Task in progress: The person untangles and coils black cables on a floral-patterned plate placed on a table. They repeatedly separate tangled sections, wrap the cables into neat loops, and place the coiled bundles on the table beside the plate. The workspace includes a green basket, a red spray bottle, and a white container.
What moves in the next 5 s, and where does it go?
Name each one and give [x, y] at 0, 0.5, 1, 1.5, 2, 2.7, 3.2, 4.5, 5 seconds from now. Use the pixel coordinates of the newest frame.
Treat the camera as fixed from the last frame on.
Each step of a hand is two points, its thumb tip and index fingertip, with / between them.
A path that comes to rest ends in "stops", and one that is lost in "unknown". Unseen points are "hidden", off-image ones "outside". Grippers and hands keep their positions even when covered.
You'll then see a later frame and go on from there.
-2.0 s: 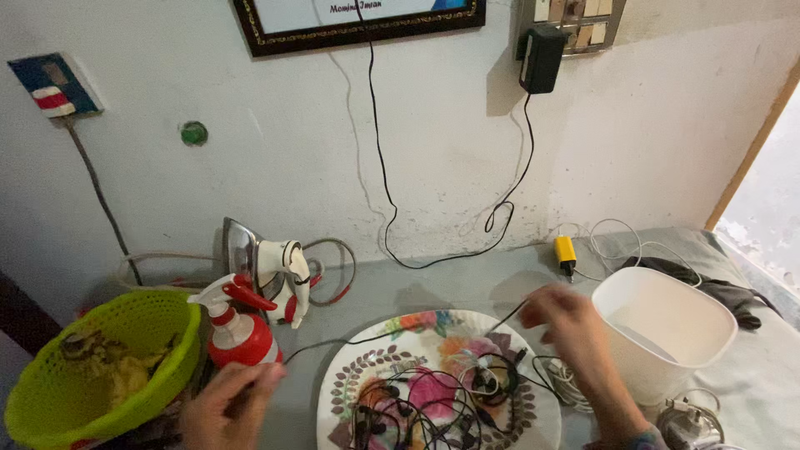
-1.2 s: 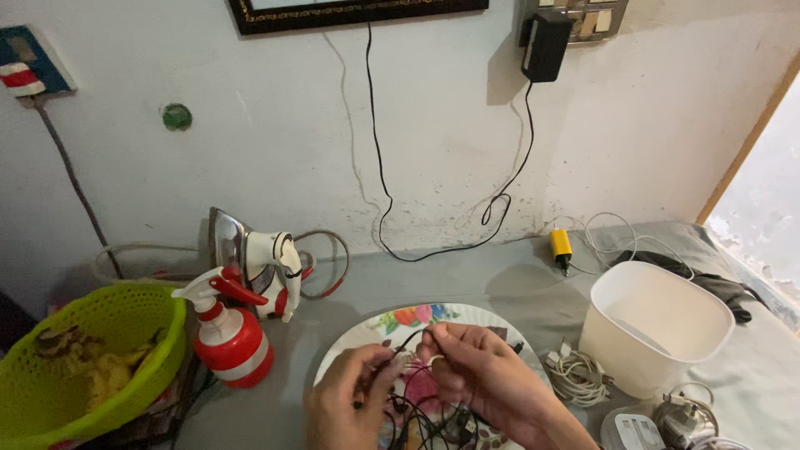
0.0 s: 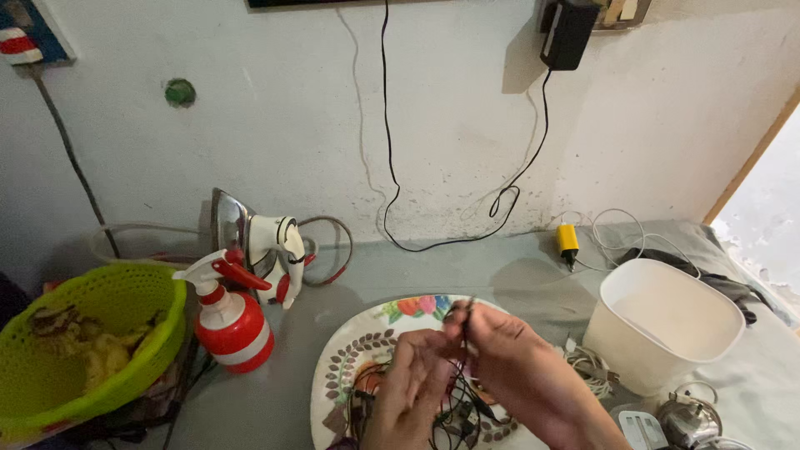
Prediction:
black earphone cable: [464, 344] [458, 337] [444, 322] [438, 348] [425, 334] [445, 338] [461, 354] [436, 362] [415, 350]
left hand: [442, 356]/[452, 345] [461, 354]/[449, 331] [437, 350]/[443, 343] [397, 331]/[391, 342] [434, 360]/[432, 335] [443, 352]/[442, 339] [417, 362]/[419, 400] [439, 367]/[433, 338] [418, 353]/[405, 337]
right hand: [478, 313]/[458, 330] [467, 328]/[448, 339] [461, 311]/[440, 331] [462, 342]/[457, 351] [460, 328]/[444, 341] [464, 321]/[439, 334] [479, 305]/[462, 336] [451, 363]/[438, 350] [437, 354]/[436, 347]

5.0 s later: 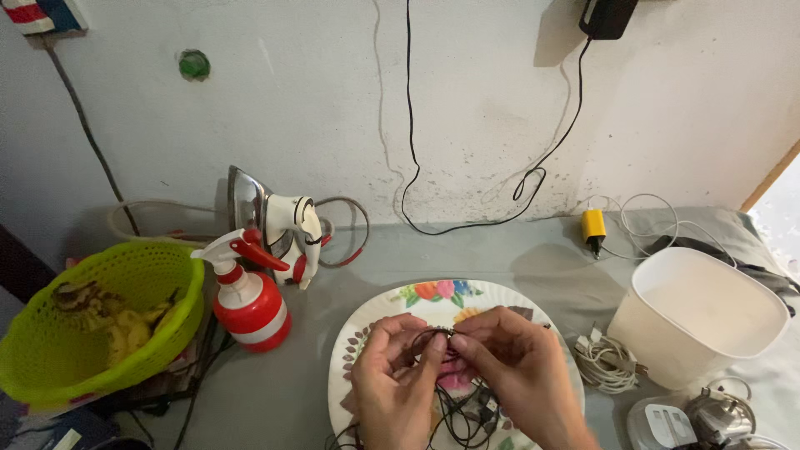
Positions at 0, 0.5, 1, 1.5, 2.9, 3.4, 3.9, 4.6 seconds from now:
black earphone cable: [435, 337] [449, 338] [467, 335] [466, 346] [449, 344] [458, 335] [466, 306] [496, 300]
left hand: [439, 341]/[425, 323] [441, 336]/[432, 331] [460, 332]/[451, 329] [462, 349]/[464, 323] [447, 346]/[441, 322] [456, 336]/[446, 312] [465, 316]/[452, 296] [481, 334]/[506, 368]
right hand: [459, 342]/[457, 336] [462, 350]/[465, 341] [474, 345]/[466, 318] [479, 351]/[473, 307] [472, 368]/[461, 367] [476, 378]/[468, 365] [489, 322]/[472, 311] [516, 298]/[501, 299]

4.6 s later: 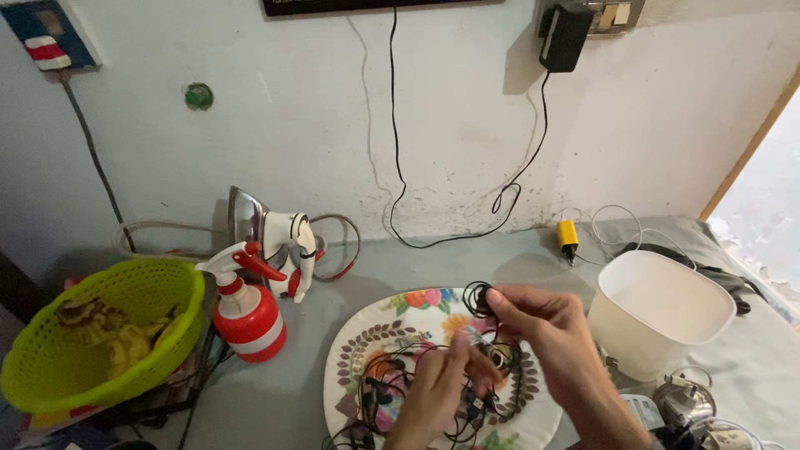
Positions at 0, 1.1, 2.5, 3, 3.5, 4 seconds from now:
black earphone cable: [479, 301] [455, 342] [417, 309] [434, 308] [440, 304] [450, 292]
left hand: [467, 332]/[491, 363] [469, 342]/[471, 321] [412, 298]/[408, 287] [429, 310]/[425, 294] [434, 308]/[429, 299] [442, 320]/[450, 325]
right hand: [496, 298]/[483, 301] [469, 347]/[473, 355] [443, 325]/[436, 329] [445, 320]/[436, 313] [449, 311]/[439, 310] [455, 288]/[455, 290]

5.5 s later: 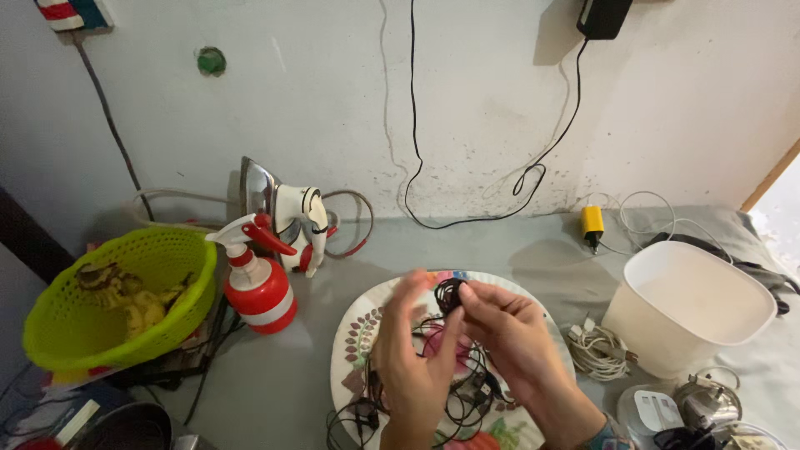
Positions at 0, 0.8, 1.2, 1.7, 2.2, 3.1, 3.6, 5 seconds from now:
black earphone cable: [449, 296] [455, 335] [456, 324] [453, 311] [451, 322] [448, 318] [461, 306] [463, 345]
left hand: [453, 313]/[425, 290] [452, 306]/[432, 309] [449, 314]/[441, 328] [442, 318]/[451, 307] [420, 309]/[443, 325] [443, 297]/[444, 294] [459, 294]/[455, 284] [475, 353]/[478, 320]
right hand: [470, 291]/[455, 291] [457, 328]/[449, 326] [460, 316]/[454, 305] [469, 312]/[462, 292] [465, 321]/[460, 303] [462, 315]/[453, 305] [466, 306]/[454, 296] [472, 339]/[478, 316]

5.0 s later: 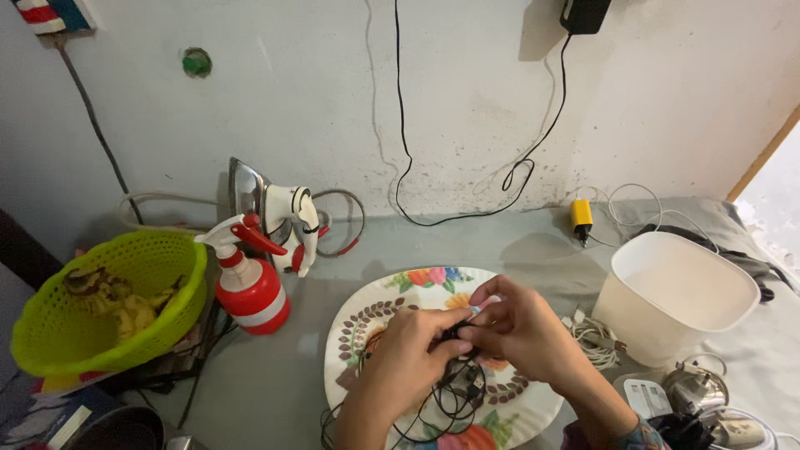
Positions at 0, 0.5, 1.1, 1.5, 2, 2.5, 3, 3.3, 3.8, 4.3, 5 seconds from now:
black earphone cable: [459, 337] [449, 336] [410, 278] [433, 285] [447, 278] [476, 277] [468, 315] [466, 324] [464, 342] [455, 346] [451, 333]
left hand: [470, 344]/[473, 311] [448, 324]/[455, 309] [405, 265]/[404, 248] [429, 276]/[430, 255] [445, 279]/[444, 256] [452, 325]/[461, 339] [421, 288]/[422, 274] [447, 302]/[450, 273] [472, 322]/[470, 284] [449, 343]/[467, 307] [452, 336]/[459, 308]
right hand: [467, 331]/[474, 308] [475, 283]/[454, 263] [445, 329]/[436, 332] [463, 294]/[450, 267] [456, 281]/[444, 263] [486, 270]/[475, 258] [474, 306]/[466, 302] [469, 324]/[466, 318] [470, 342]/[463, 343] [463, 346]/[459, 315] [468, 341]/[463, 311]

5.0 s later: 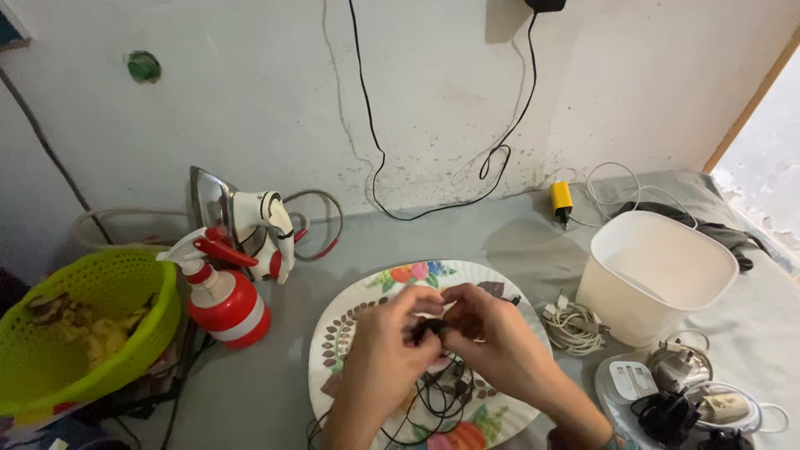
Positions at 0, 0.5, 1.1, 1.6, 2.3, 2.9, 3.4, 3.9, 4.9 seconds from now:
black earphone cable: [431, 331] [431, 331] [424, 335] [424, 335] [441, 335] [440, 369] [466, 324] [482, 301] [498, 297]
left hand: [432, 335]/[437, 306] [427, 333]/[411, 288] [418, 335]/[386, 308] [413, 343]/[395, 314] [453, 340]/[422, 311] [433, 368]/[412, 333] [435, 360]/[429, 336] [450, 428]/[454, 409] [499, 295]/[485, 277]
right hand: [449, 337]/[442, 307] [442, 339]/[437, 317] [439, 328]/[423, 332] [427, 327]/[436, 346] [455, 337]/[454, 336] [456, 360]/[445, 355] [482, 303]/[456, 314] [504, 291]/[485, 299] [511, 281]/[479, 289]

